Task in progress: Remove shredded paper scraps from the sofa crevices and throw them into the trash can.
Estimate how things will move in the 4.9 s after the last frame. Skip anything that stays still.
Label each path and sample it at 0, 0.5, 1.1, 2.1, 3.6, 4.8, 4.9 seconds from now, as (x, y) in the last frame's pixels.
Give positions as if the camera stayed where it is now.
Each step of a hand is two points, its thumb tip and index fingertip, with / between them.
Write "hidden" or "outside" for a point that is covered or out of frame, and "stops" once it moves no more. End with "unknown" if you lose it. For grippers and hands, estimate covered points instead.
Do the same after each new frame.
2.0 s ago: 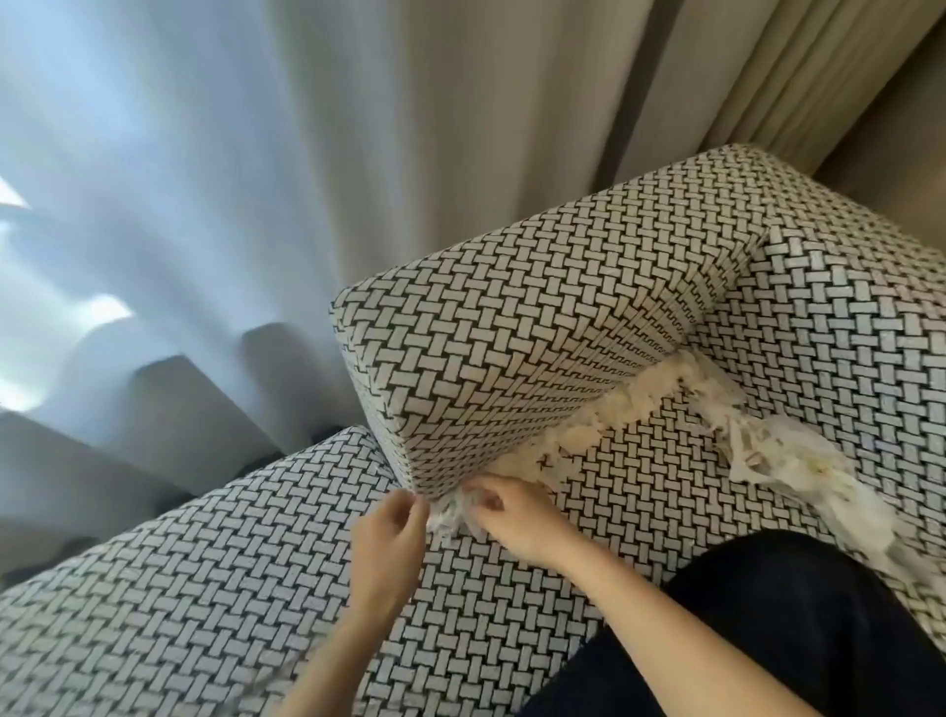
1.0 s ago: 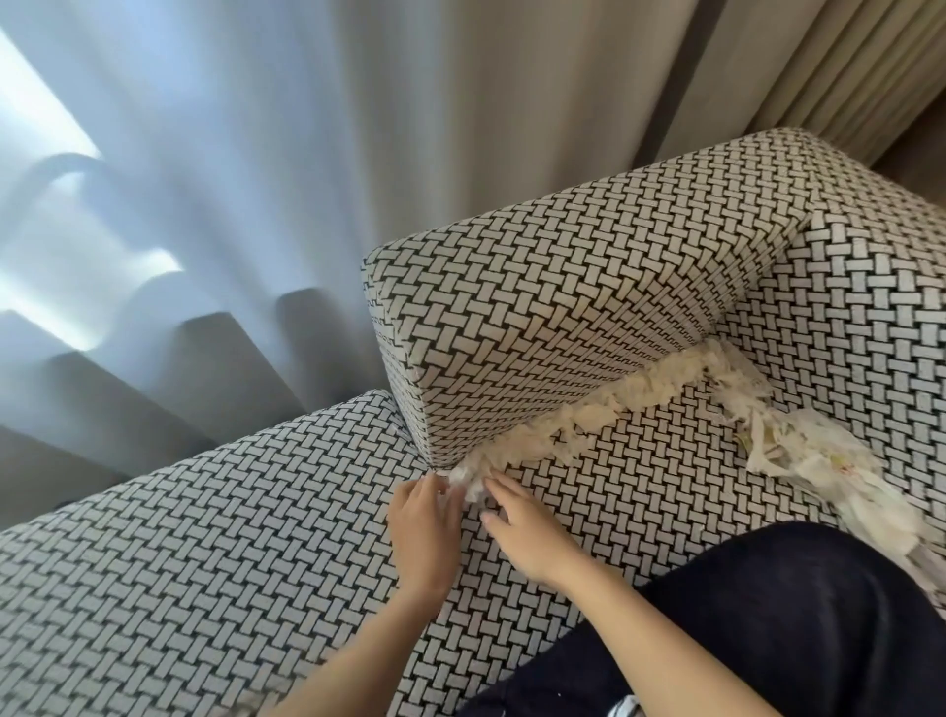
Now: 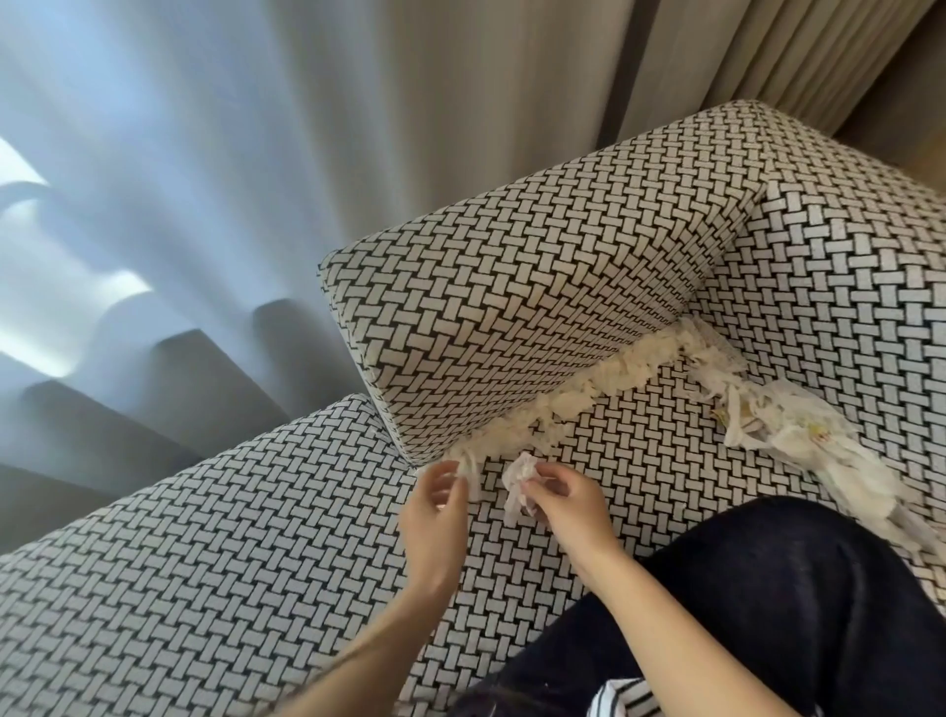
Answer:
small crumpled white paper wad: (519, 485) (533, 485) (550, 497) (574, 501) outside hidden hidden
white tissue scrap: (467, 470) (476, 469) (483, 468) (534, 464) outside hidden hidden
left hand: (465, 476)/(465, 462) (468, 465)/(442, 460) (470, 463)/(443, 455) (551, 496)/(544, 485) outside outside outside
right hand: (523, 481)/(520, 468) (538, 482)/(534, 472) (556, 489)/(547, 482) (572, 487)/(584, 458) outside outside outside

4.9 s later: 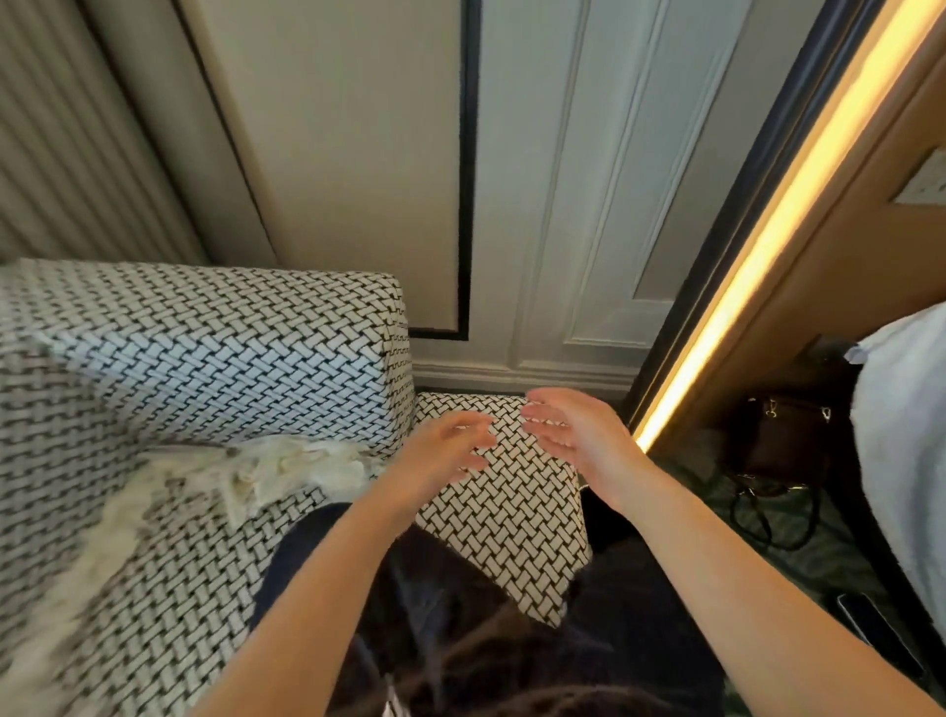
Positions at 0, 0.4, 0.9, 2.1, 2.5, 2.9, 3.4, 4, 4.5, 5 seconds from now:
large bunch of white paper scraps: hidden hidden outside outside (87, 673) (208, 512) (524, 417) (661, 454) (676, 495) (624, 531)
left hand: (489, 419)/(499, 412) (63, 559)/(96, 538) outside outside outside/(47, 693) (172, 541)/(174, 509) (488, 416)/(489, 404) (628, 450)/(622, 438) (620, 474)/(620, 465) (605, 461)/(607, 449)
right hand: (534, 391)/(522, 391) (155, 520)/(138, 528) outside outside (99, 665)/(61, 658) (252, 503)/(220, 497) (547, 420)/(540, 410) (709, 483)/(697, 477) (687, 502)/(670, 503) (679, 456)/(660, 457)

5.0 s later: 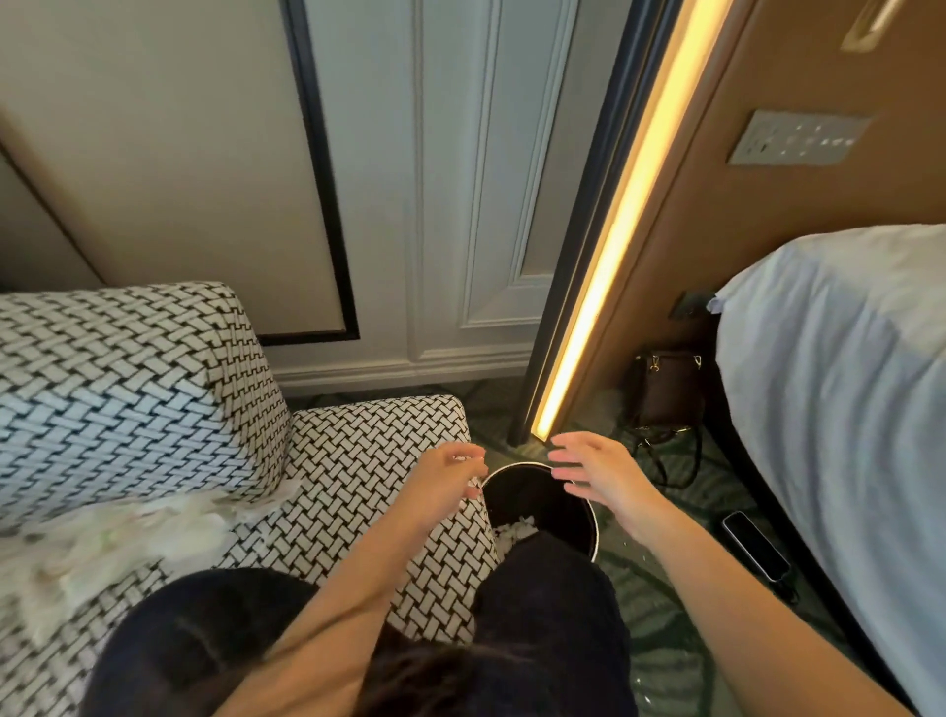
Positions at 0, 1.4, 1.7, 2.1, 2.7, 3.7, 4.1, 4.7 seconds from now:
twisted bunch of white paper scraps: hidden outside outside outside outside (500, 456) (550, 483) (514, 521)
left hand: (488, 462)/(491, 445) outside outside outside outside (461, 450)/(473, 424) (524, 460)/(529, 440) (491, 471)/(497, 456)
right hand: (563, 438)/(547, 442) outside outside outside outside (556, 441)/(548, 433) (588, 466)/(582, 459) (571, 449)/(556, 451)

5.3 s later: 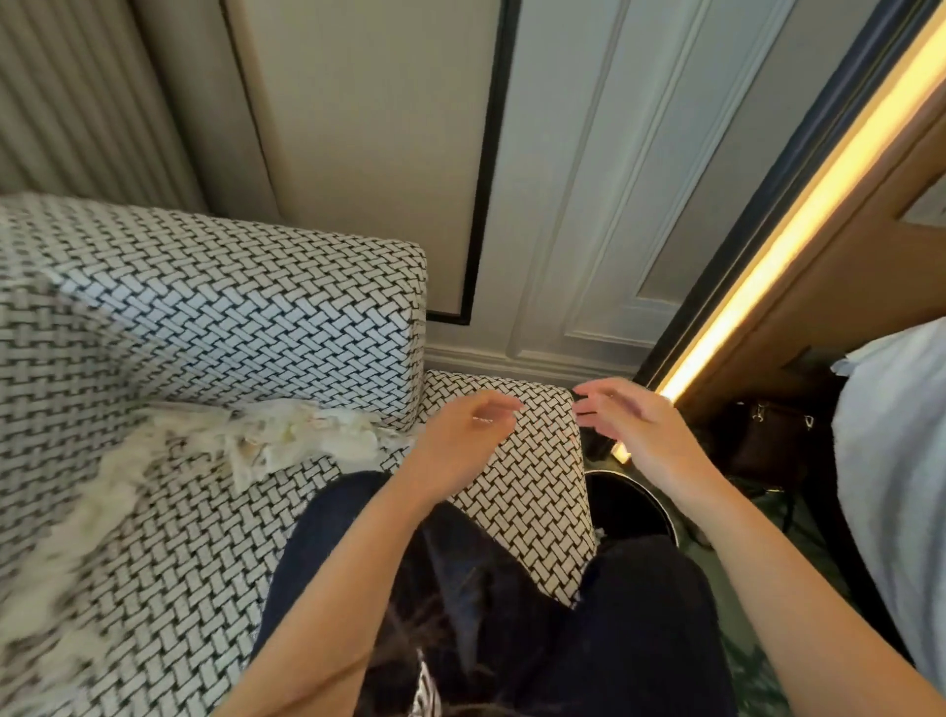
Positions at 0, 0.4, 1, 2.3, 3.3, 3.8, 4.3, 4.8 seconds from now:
ragged white paper shreds: hidden hidden hidden hidden hidden (42, 659) (56, 668) (68, 666)
left hand: (518, 411)/(529, 399) (183, 451)/(207, 423) outside outside outside (14, 706)/outside (57, 698)/(27, 670) (57, 706)/(51, 671)
right hand: (588, 392)/(570, 388) (295, 417)/(277, 415) (0, 707)/outside outside/(22, 682) outside/(20, 691) outside/(37, 678) (80, 675)/(68, 665) (93, 628)/(79, 622)

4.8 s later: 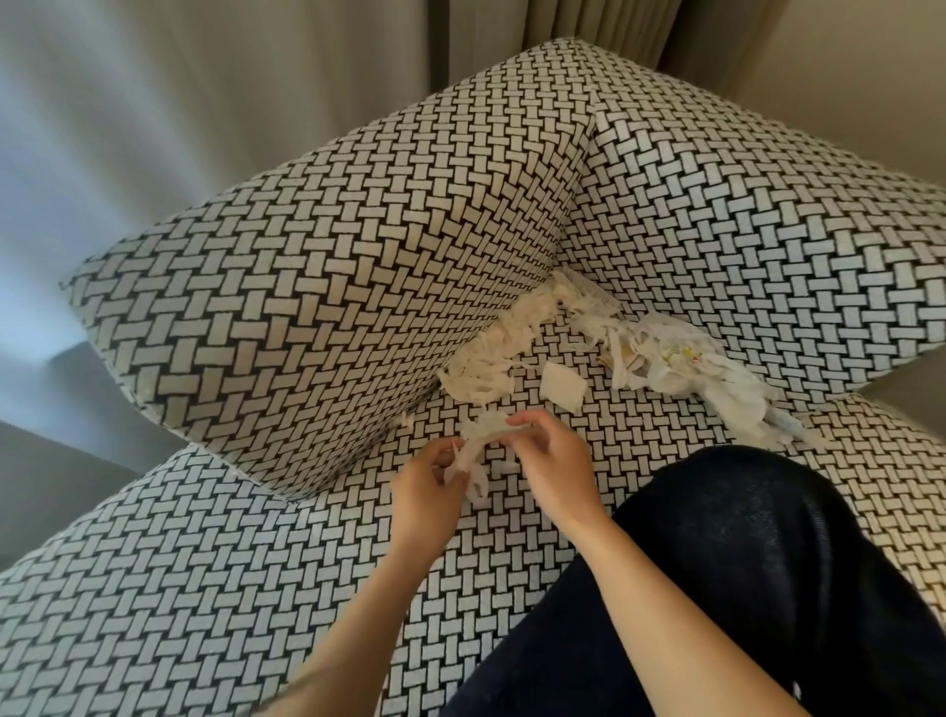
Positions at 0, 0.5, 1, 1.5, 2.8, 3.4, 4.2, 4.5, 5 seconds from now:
ragged white paper shreds: (482, 445) (476, 450) (498, 437) (727, 369) outside hidden hidden hidden hidden
square white paper piece: (562, 386) (562, 386) (577, 368) (940, 372) outside outside hidden hidden hidden
left hand: (462, 465)/(463, 438) (452, 484)/(459, 442) (480, 452)/(486, 447) (710, 390)/(691, 367) outside outside (845, 351)/(855, 357) (597, 345)/(604, 346) (425, 406)/(436, 393)
right hand: (510, 430)/(501, 419) (527, 425)/(543, 393) (595, 391)/(583, 381) outside/(937, 388) outside outside (931, 438)/(902, 417) (735, 357)/(710, 348) (498, 411)/(486, 369)

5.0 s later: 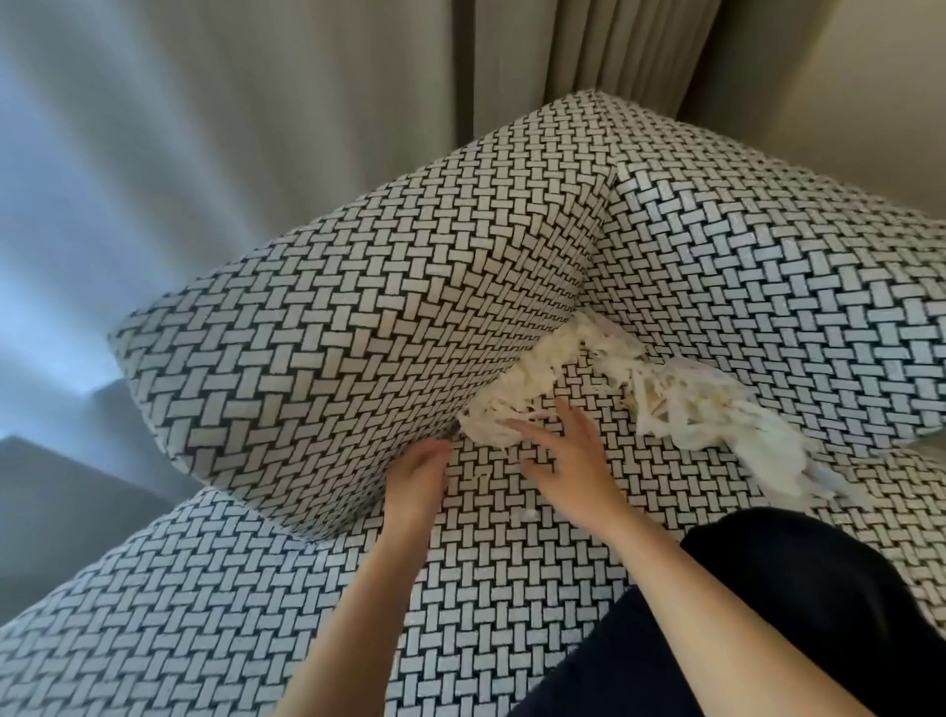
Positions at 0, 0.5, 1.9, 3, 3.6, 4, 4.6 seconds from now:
bunch of thin white paper strips: (491, 430) (491, 430) (507, 456) (534, 420) (552, 417) (549, 425) (534, 465)
left hand: (443, 450)/(454, 437) (459, 476)/(427, 441) (469, 484)/(447, 438) (546, 423)/(519, 383) (546, 412)/(531, 383) (543, 440)/(549, 413) (489, 498)/(507, 458)
right hand: (517, 456)/(505, 413) (508, 468)/(502, 429) (537, 454)/(529, 445) (551, 431)/(544, 416) (566, 425)/(558, 409) (576, 421)/(577, 411) (588, 462)/(589, 442)

